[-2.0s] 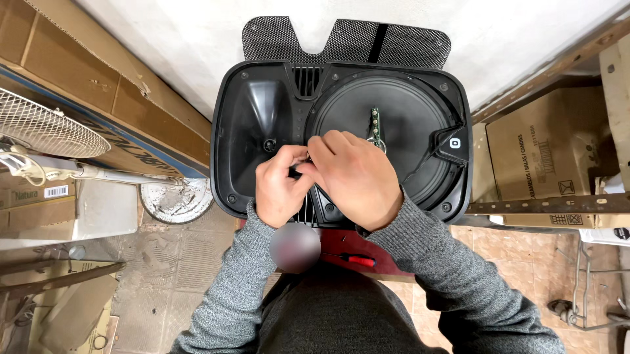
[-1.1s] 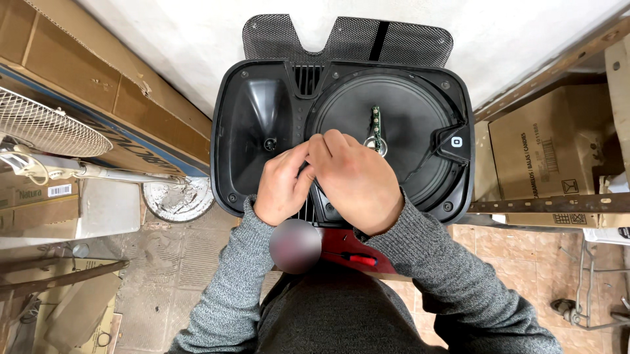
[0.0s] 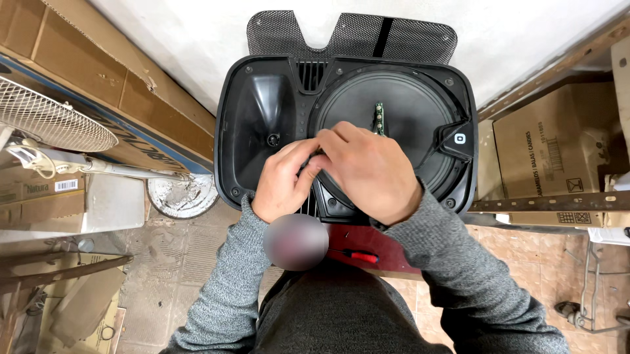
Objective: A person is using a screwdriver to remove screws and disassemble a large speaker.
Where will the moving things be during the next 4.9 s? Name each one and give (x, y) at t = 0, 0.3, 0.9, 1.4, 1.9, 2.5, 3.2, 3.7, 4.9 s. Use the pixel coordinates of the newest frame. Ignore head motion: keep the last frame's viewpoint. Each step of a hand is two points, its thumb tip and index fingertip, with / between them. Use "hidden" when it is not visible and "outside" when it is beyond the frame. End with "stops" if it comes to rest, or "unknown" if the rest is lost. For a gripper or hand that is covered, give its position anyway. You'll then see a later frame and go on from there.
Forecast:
black and yellow screwdriver: hidden (316, 153) (320, 147) (327, 158) (327, 164) (314, 272) (330, 279) (372, 267) (489, 45)
left hand: (321, 158)/(324, 141) (317, 155)/(320, 139) (324, 159)/(325, 138) (284, 211)/(279, 209) (296, 248)/(291, 245) (304, 249)/(300, 243) (300, 250)/(298, 249) (328, 257)/(331, 261) (395, 72)/(409, 80)
right hand: (319, 156)/(327, 147) (320, 151)/(319, 142) (320, 153)/(334, 148) (321, 165)/(345, 160) (315, 171)/(344, 165) (315, 282)/(317, 268) (331, 285)/(338, 274) (380, 284)/(374, 256) (501, 28)/(512, 21)

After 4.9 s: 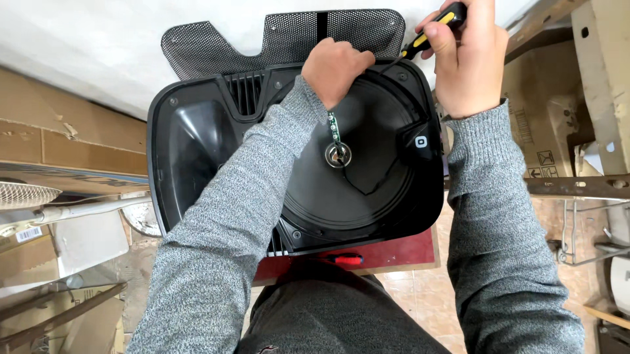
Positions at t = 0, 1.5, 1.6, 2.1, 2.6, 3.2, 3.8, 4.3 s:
black and yellow screwdriver: (423, 39) (412, 40) (411, 40) (405, 45) (400, 40) (397, 42) (430, 36) (429, 36)
left hand: (337, 64)/(353, 71) (372, 70)/(364, 69) (372, 71)/(364, 69) (375, 73)/(365, 67) (371, 72)/(362, 69) (369, 63)/(373, 63) (369, 50)/(372, 54) (371, 59)/(372, 63)
right hand: (433, 18)/(444, 8) (430, 18)/(436, 7) (430, 18)/(435, 11) (424, 24)/(430, 19) (406, 19)/(422, 24) (403, 19)/(416, 28) outside/(464, 39) outside/(466, 27)

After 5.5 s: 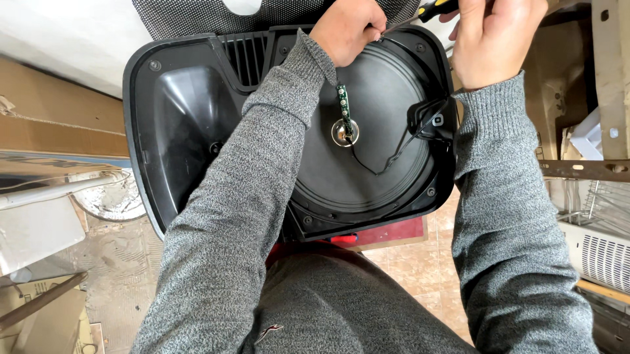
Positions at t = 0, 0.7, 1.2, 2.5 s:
right hand: outside/(464, 9) outside/(452, 23) outside/(458, 13) outside/(455, 12)

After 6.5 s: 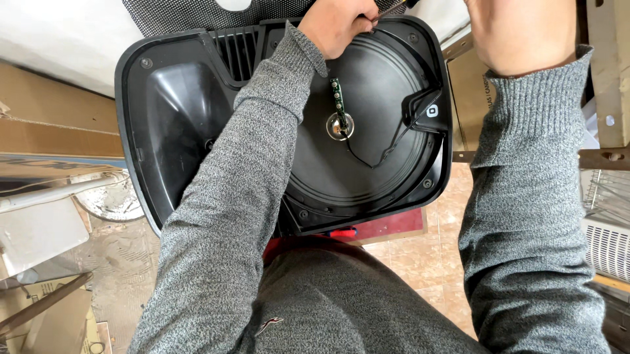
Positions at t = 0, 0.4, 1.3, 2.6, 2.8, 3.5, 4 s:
black and yellow screwdriver: hidden outside hidden (409, 68) (405, 74) (394, 86) (390, 77)
left hand: (373, 23)/(369, 26) outside/(359, 14) outside/(340, 2) (346, 34)/(341, 43) (336, 41)/(339, 50) (326, 39)/(310, 43) (305, 32)/(296, 42)

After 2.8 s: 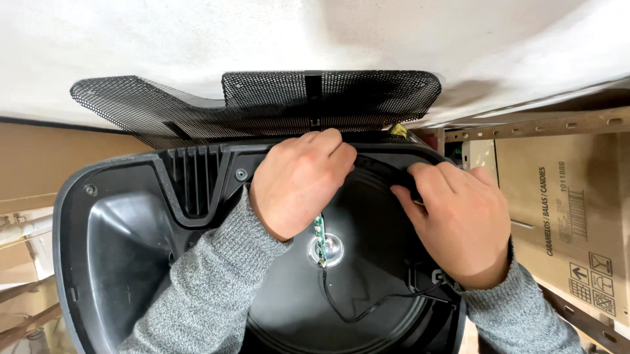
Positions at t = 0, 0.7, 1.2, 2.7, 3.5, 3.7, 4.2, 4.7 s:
black and yellow screwdriver: (419, 200) (403, 214) (400, 198) (420, 192) (424, 178) (429, 169) (430, 174) (542, 222)
left hand: (330, 156)/(329, 176) (317, 155)/(295, 162) (292, 143)/(281, 153) (289, 152)/(299, 118) (385, 147)/(391, 140) (387, 142)/(389, 137) (394, 145)/(389, 138) (386, 139)/(391, 137)
right hand: (399, 183)/(420, 179) (408, 199)/(381, 164) (412, 190)/(392, 173) (408, 171)/(411, 163) (403, 172)/(403, 150) (410, 163)/(411, 146) (414, 166)/(415, 151) outside/(612, 163)

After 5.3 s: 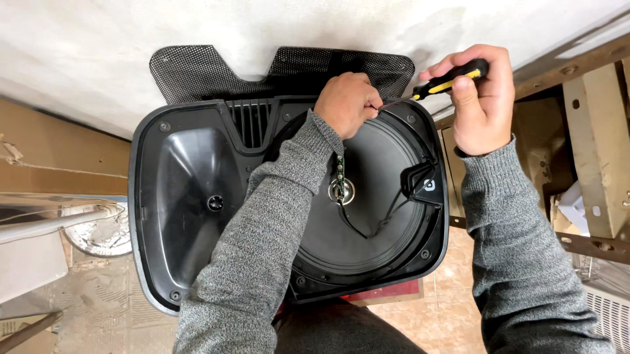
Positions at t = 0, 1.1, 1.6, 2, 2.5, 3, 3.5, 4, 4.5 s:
black and yellow screwdriver: (441, 84) (436, 79) (426, 66) (424, 77) (419, 73) (424, 78) (415, 83) (415, 86) (402, 98)
right hand: (460, 76)/(459, 62) (424, 72)/(449, 71) (436, 71)/(428, 43) (420, 74)/(467, 76) (416, 59)/(446, 52) (428, 69)/(470, 76) (401, 47)/(468, 80) (421, 84)/(436, 73) (401, 91)/(420, 67)

